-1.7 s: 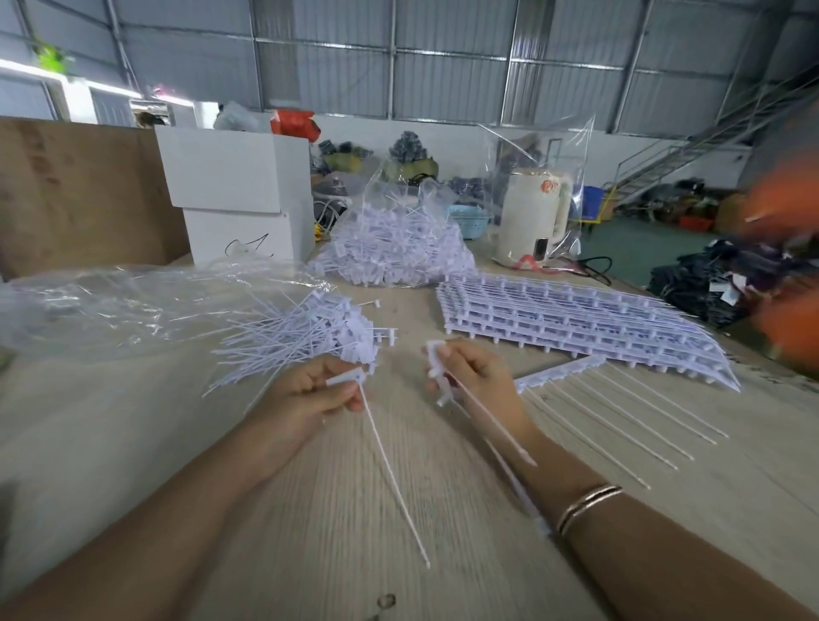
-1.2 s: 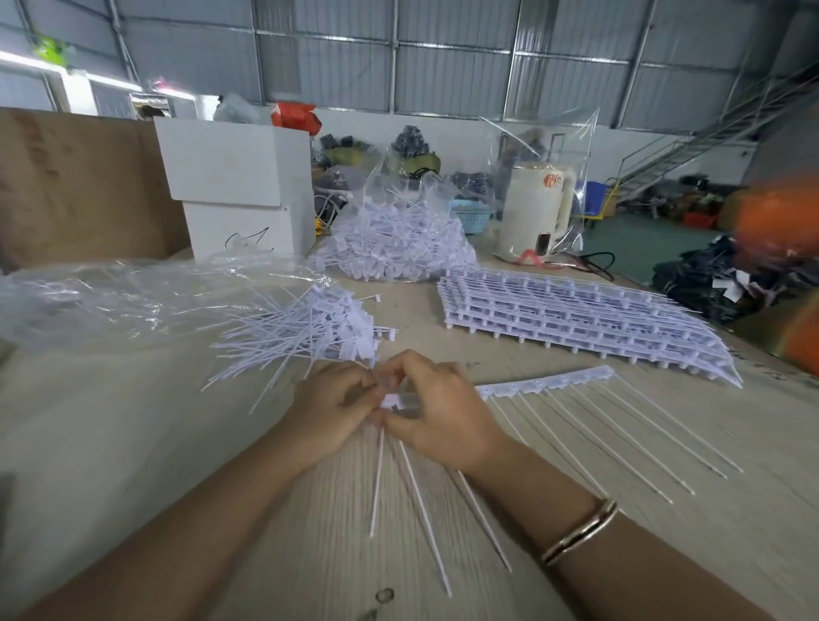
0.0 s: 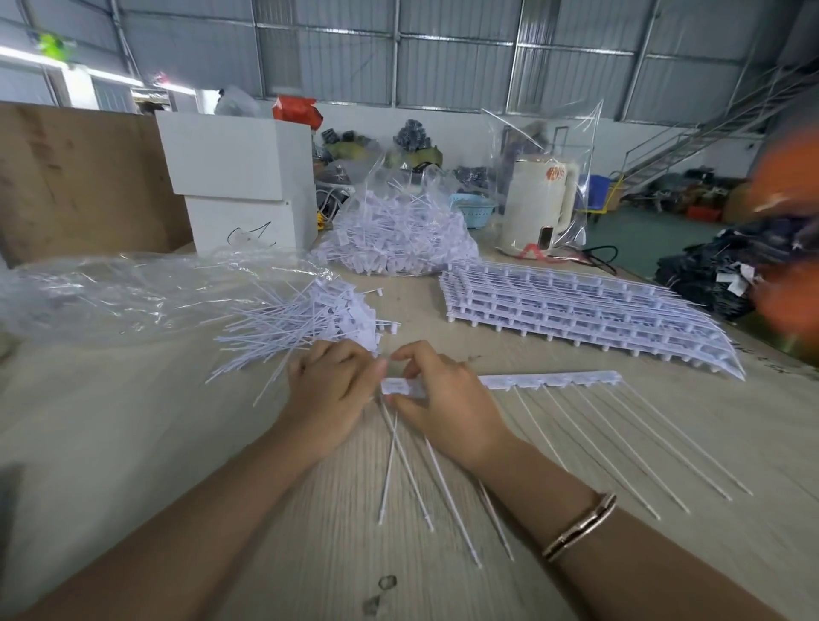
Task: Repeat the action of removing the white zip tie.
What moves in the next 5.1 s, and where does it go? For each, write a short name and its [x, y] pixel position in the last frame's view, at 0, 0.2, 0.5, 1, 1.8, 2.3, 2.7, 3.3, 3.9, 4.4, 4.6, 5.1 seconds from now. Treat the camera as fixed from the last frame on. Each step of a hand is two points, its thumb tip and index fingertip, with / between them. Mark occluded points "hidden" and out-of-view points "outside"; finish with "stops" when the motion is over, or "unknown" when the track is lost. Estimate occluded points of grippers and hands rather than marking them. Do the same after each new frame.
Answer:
strip of white zip ties: [505, 384] [504, 379] [524, 391] [529, 385] [516, 389] [545, 379] [490, 388] [510, 386] [491, 391] [452, 404] [460, 411] [453, 388]
white zip tie: hidden hidden [408, 456] [440, 434] stops
left hand: [379, 361]/[383, 372] [384, 365]/[383, 388] [386, 384]/[379, 389] [363, 358]/[362, 379] [385, 385]/[383, 389] [363, 364]/[366, 373] [373, 358]/[384, 369] [387, 381]/[381, 382] [379, 362]/[378, 362] [381, 375]/[374, 381] [382, 376]/[374, 385] [377, 357]/[379, 370]
right hand: [381, 390]/[391, 354] [406, 392]/[402, 368] [407, 383]/[408, 391] [440, 344]/[434, 359] [407, 392]/[411, 384] [454, 343]/[446, 356] [382, 392]/[393, 351] [414, 375]/[412, 394] [385, 393]/[392, 363] [405, 383]/[398, 379] [411, 369]/[408, 390] [385, 391]/[390, 361]

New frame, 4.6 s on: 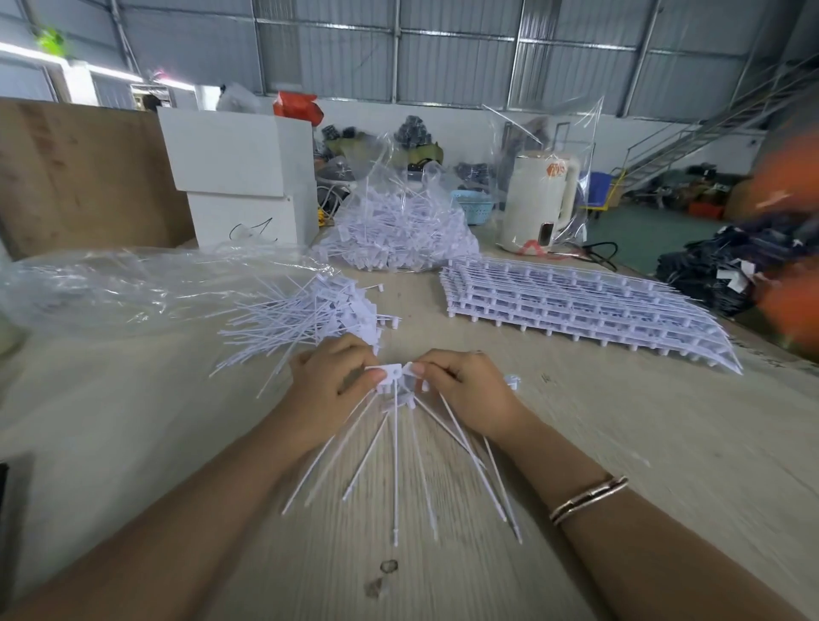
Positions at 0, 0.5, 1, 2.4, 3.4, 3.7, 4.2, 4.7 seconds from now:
strip of white zip ties: [461, 403] [454, 382] [447, 404] [457, 408] [418, 375] [421, 368] hidden hidden
left hand: [385, 369]/[377, 379] [380, 351]/[382, 364] [383, 369]/[375, 371] [395, 371]/[385, 373] [392, 368]/[386, 361] [389, 358]/[390, 361] [375, 354]/[362, 348] [408, 414]/[320, 445]
right hand: [413, 363]/[410, 383] [387, 384]/[392, 354] [406, 374]/[399, 371] [415, 370]/[416, 390] [404, 376]/[403, 365] [420, 354]/[419, 373] [401, 375]/[398, 367] [433, 388]/[468, 417]

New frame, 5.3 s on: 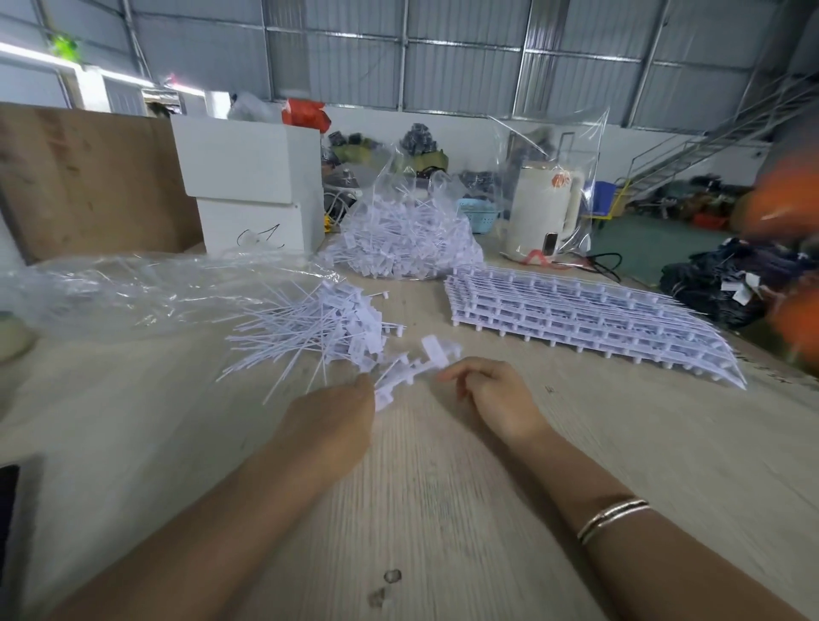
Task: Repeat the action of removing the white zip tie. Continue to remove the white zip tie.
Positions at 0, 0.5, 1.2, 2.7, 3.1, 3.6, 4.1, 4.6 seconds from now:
strip of white zip ties: hidden hidden hidden [531, 339] [509, 415] [395, 422] [482, 387] [499, 392]
bunch of white zip ties: [390, 382] [319, 327] hidden hidden hidden hidden hidden hidden
left hand: [366, 395]/[367, 388] [288, 323]/[296, 307] [471, 362]/[476, 363] [484, 309]/[498, 315] [427, 334]/[441, 324] [435, 325]/[454, 321] [412, 392]/[419, 358] [387, 380]/[397, 360]
right hand: [473, 378]/[438, 382] [478, 374]/[446, 374] [521, 325]/[509, 311] [546, 312]/[523, 307] [573, 325]/[530, 309] [492, 302]/[448, 274] [593, 347]/[566, 349] [420, 392]/[407, 363]

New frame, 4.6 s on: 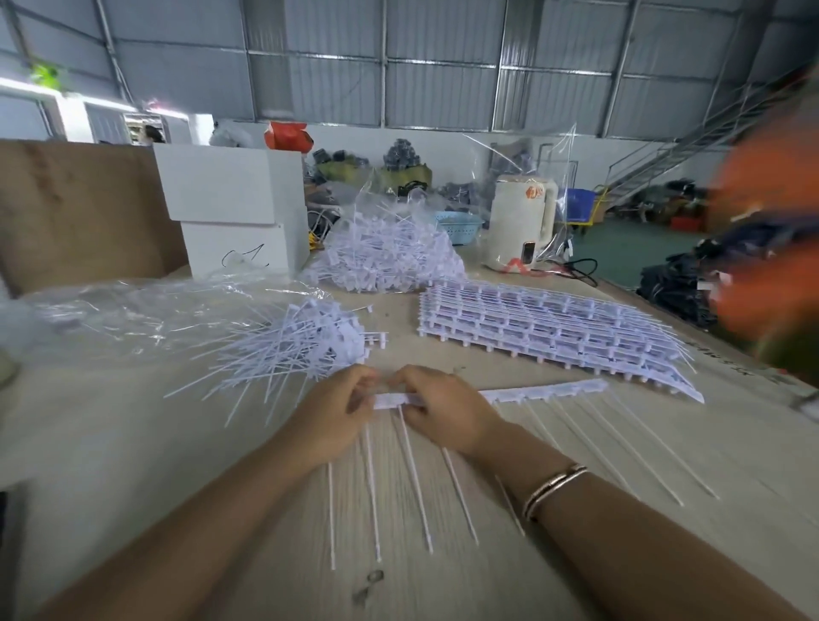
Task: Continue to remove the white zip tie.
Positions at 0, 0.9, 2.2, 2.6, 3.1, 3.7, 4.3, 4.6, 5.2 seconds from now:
strip of white zip ties: [480, 399] [511, 404] [522, 398] [491, 398] [495, 395] [486, 401] [525, 400] [473, 401] [494, 395]
white zip tie: hidden [401, 393] [323, 471] stops
left hand: [372, 394]/[381, 374] [367, 402]/[368, 401] [352, 384]/[359, 388] [378, 385]/[377, 390] [375, 380]/[371, 396] [373, 387]/[371, 393] [363, 381]/[362, 388] [378, 390]/[379, 387] [377, 390]/[363, 396]
right hand: [404, 403]/[391, 376] [393, 393]/[393, 404] [411, 382]/[415, 381] [395, 404]/[394, 384] [399, 378]/[401, 403] [392, 405]/[387, 379] [433, 374]/[434, 377] [372, 407]/[378, 383] [405, 385]/[405, 405]

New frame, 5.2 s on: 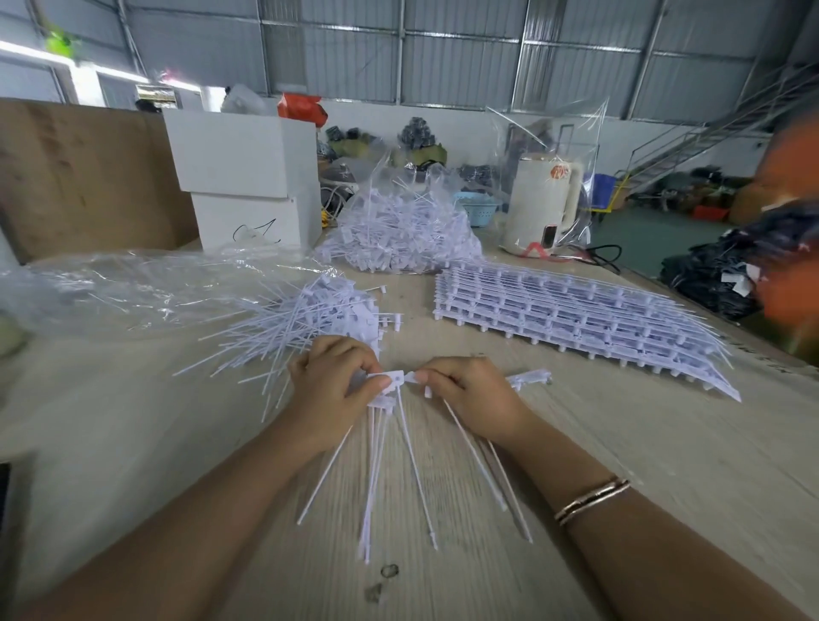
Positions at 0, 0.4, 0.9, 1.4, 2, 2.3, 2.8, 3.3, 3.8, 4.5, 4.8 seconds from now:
strip of white zip ties: [512, 383] [482, 383] [449, 391] [471, 408] [445, 388] [434, 390] [445, 408] [476, 398] [426, 381] [441, 384] [437, 377]
left hand: [388, 373]/[374, 378] [379, 349]/[376, 355] [386, 365]/[377, 375] [384, 370]/[373, 379] [382, 357]/[386, 360] [384, 364]/[380, 371] [398, 371]/[376, 383] [355, 351]/[356, 365] [387, 362]/[380, 377] [390, 356]/[386, 369] [370, 357]/[368, 357]
right hand: [418, 369]/[418, 389] [400, 379]/[400, 353] [403, 392]/[410, 379] [416, 363]/[412, 387] [384, 385]/[386, 338] [381, 390]/[381, 347] [403, 377]/[399, 386] [437, 360]/[437, 358] [404, 387]/[405, 362] [430, 348]/[422, 369] [411, 384]/[414, 366]

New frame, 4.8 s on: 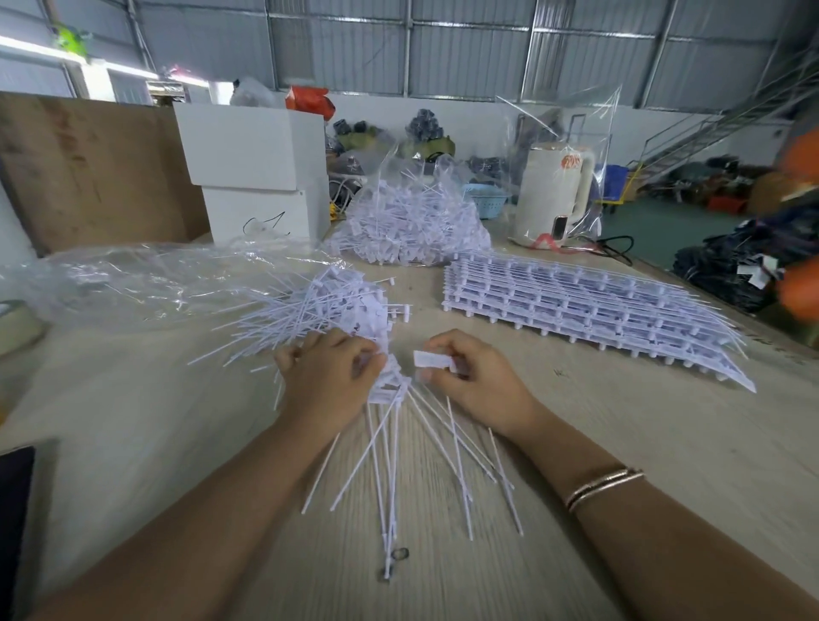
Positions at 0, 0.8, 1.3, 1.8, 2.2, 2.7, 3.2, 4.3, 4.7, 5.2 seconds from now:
strip of white zip ties: [445, 366] [414, 369] [407, 369] hidden hidden hidden hidden hidden hidden hidden
bunch of white zip ties: hidden hidden hidden [392, 419] [392, 419] [371, 407] [395, 371] hidden hidden hidden
white zip tie: hidden hidden hidden hidden hidden hidden hidden [417, 383] [378, 359] [378, 359]
left hand: [379, 346]/[377, 346] [406, 360]/[390, 372] [404, 359]/[395, 371] [389, 348]/[373, 358] [380, 344]/[316, 398] [391, 399]/[352, 382] [370, 390]/[391, 334] [386, 375]/[404, 365] [333, 311]/[346, 271] [431, 447]/[421, 448]
right hand: [419, 372]/[422, 355] [410, 370]/[405, 370] [400, 379]/[396, 351] [450, 343]/[437, 328] [456, 351]/[462, 376] [438, 399]/[396, 405] [500, 353]/[465, 341] [480, 365]/[449, 365] stops

